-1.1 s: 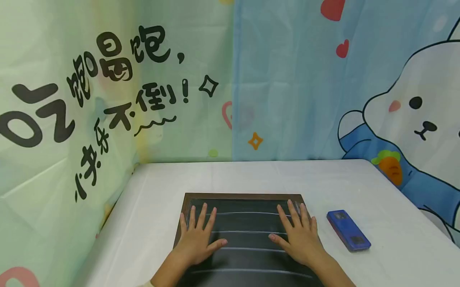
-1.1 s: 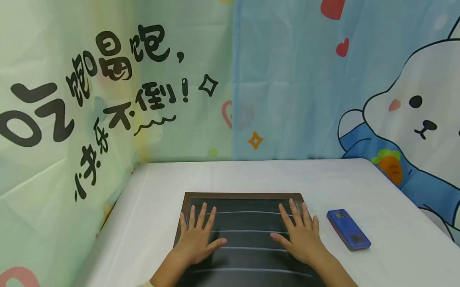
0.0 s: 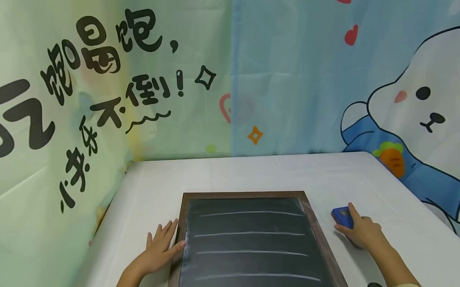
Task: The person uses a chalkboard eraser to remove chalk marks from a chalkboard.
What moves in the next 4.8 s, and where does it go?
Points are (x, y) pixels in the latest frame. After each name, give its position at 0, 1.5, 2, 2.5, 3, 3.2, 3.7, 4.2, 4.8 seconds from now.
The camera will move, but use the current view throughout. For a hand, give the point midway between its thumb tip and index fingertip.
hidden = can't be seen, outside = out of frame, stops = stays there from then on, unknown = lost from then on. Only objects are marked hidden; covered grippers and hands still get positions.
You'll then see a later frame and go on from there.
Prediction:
blue chalkboard eraser: (351, 226) (296, 211) (282, 210) (262, 212) (243, 213) (236, 214) (214, 215) (201, 217) (223, 211)
right hand: (349, 210) (303, 207) (290, 207) (271, 207) (254, 208) (247, 208) (226, 211) (213, 212) (236, 207)

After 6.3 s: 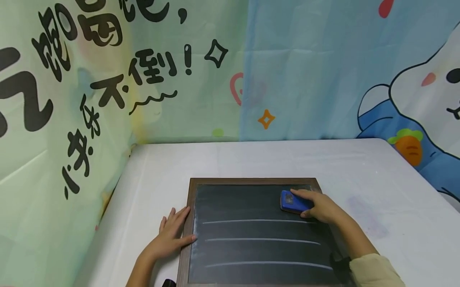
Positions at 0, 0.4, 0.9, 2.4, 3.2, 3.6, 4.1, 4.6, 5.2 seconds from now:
blue chalkboard eraser: (298, 203) (301, 212) (302, 219) (254, 218) (215, 219) (209, 220) (210, 220) (242, 217) (302, 218)
right hand: (306, 199) (307, 207) (308, 214) (263, 212) (227, 214) (221, 214) (224, 214) (255, 212) (309, 213)

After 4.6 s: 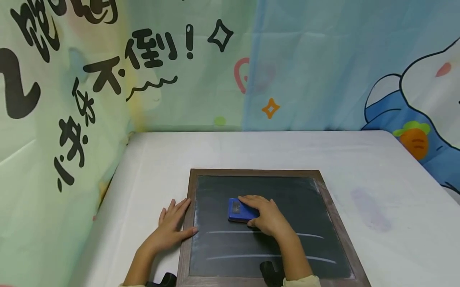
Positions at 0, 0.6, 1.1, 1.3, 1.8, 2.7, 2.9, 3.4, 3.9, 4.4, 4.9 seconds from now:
blue chalkboard eraser: (245, 210) (306, 212) (305, 212) (306, 215) (311, 229) (312, 233) (311, 233) (293, 232) (276, 231) (255, 231) (226, 233)
right hand: (258, 205) (313, 207) (314, 208) (315, 210) (319, 221) (319, 227) (318, 227) (301, 227) (284, 225) (264, 224) (238, 226)

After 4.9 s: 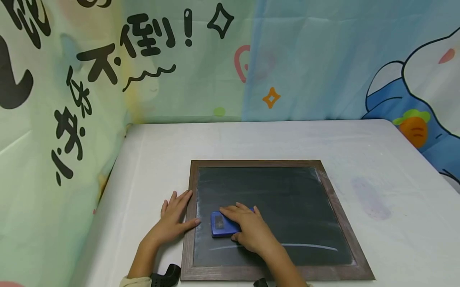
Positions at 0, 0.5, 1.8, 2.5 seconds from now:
blue chalkboard eraser: (229, 224) (216, 226) (318, 228) (321, 242)
right hand: (241, 217) (229, 221) (324, 222) (327, 236)

